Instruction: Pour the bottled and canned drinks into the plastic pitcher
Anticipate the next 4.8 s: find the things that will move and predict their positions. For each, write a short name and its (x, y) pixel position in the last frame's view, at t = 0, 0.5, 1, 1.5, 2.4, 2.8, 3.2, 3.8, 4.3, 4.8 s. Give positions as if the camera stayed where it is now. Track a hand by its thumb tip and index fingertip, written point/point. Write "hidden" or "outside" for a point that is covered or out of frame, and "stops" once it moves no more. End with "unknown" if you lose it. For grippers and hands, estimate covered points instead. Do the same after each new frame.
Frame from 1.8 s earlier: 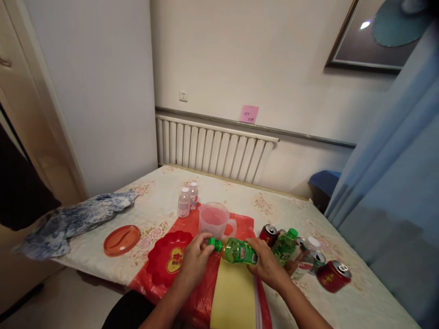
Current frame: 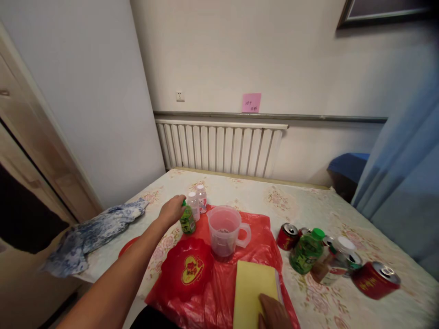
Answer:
clear bottle with red and white label: (331, 264) (331, 264) (331, 264) (331, 264) (326, 269) (284, 288) (263, 268) (258, 214) (254, 204) (246, 203)
white bottle cap: (345, 244) (345, 244) (345, 244) (345, 244) (338, 249) (280, 289) (230, 284) (210, 310) stops
left hand: (183, 207)/(186, 202) (186, 207)/(188, 200) (182, 208)/(179, 196) (212, 284)/(210, 270) unknown

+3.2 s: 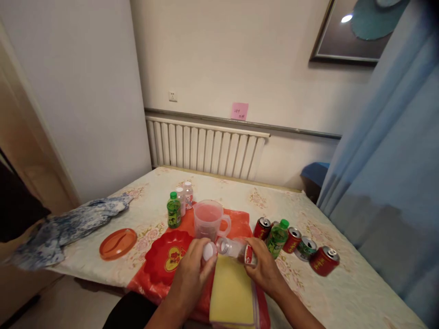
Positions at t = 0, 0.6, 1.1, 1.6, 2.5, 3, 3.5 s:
clear bottle with red and white label: (239, 251) (236, 208) (233, 199) (227, 198) (233, 248) (233, 265) (232, 270)
white bottle cap: (209, 251) (192, 277) (189, 278) (189, 278) (199, 243) (208, 252) (210, 254)
left hand: (212, 255)/(213, 244) (201, 277)/(201, 274) (197, 280)/(199, 277) (197, 281)/(199, 274) (200, 249)/(203, 236) (209, 259)/(215, 248) (211, 261)/(217, 251)
right hand: (252, 260)/(243, 241) (251, 209)/(241, 199) (242, 196)/(232, 191) (230, 195)/(225, 193) (244, 259)/(235, 239) (246, 280)/(234, 254) (243, 288)/(233, 261)

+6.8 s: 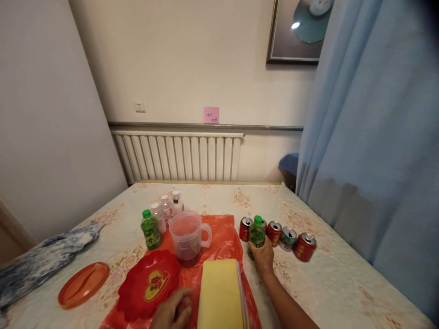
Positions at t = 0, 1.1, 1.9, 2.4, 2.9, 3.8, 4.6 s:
green tea bottle: (257, 238) (210, 235) (196, 216) (193, 214) (190, 215) (196, 274) (200, 288)
green bottle cap: (258, 220) (149, 305) (147, 325) (146, 326) (144, 328) (156, 281) (162, 294)
left hand: (191, 306)/(194, 297) (172, 297)/(179, 281) (167, 322)/(175, 300) (167, 325)/(173, 303) (167, 325)/(175, 309) (177, 278)/(181, 265) (180, 290)/(188, 281)
right hand: (251, 239)/(258, 236) (229, 236)/(219, 221) (213, 207)/(205, 205) (205, 210)/(202, 204) (202, 211)/(199, 205) (220, 272)/(207, 260) (223, 288)/(209, 273)

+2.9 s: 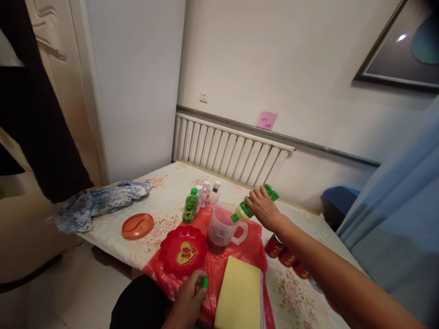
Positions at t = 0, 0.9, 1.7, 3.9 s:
green tea bottle: (250, 207) (244, 260) (241, 274) (206, 203)
green bottle cap: (204, 282) (223, 250) (224, 262) hidden
left hand: (203, 289)/(208, 280) (223, 255)/(225, 246) (224, 267)/(230, 263) (215, 190)/(214, 185)
right hand: (249, 207)/(247, 200) (256, 271)/(246, 253) (256, 286)/(245, 266) unknown

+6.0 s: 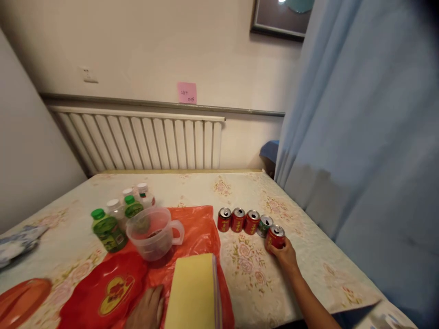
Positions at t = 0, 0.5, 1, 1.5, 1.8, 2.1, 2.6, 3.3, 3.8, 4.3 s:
red drink can: (275, 239) (213, 226) (172, 210) (161, 213) (160, 214) (160, 214) (161, 214) stops
left hand: (157, 303)/(163, 291) (153, 308)/(163, 303) (155, 311)/(164, 304) stops
right hand: (269, 243)/(276, 236) (215, 232)/(218, 215) (185, 212)/(174, 199) (170, 206)/(160, 203) (167, 208)/(157, 205) (166, 208)/(157, 205) (164, 210)/(155, 206) unknown

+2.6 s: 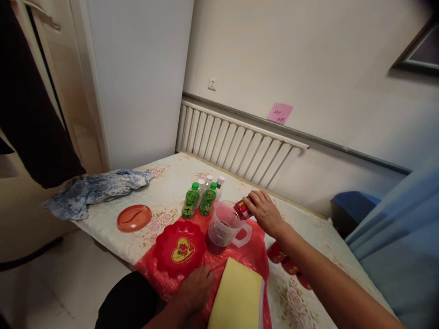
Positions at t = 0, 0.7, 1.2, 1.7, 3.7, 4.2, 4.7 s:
red drink can: (244, 208) (243, 208) (243, 208) (242, 208) (227, 200) stops
green drink can: (333, 288) (333, 288) (333, 288) (333, 288) (333, 288) (332, 289) (306, 279)

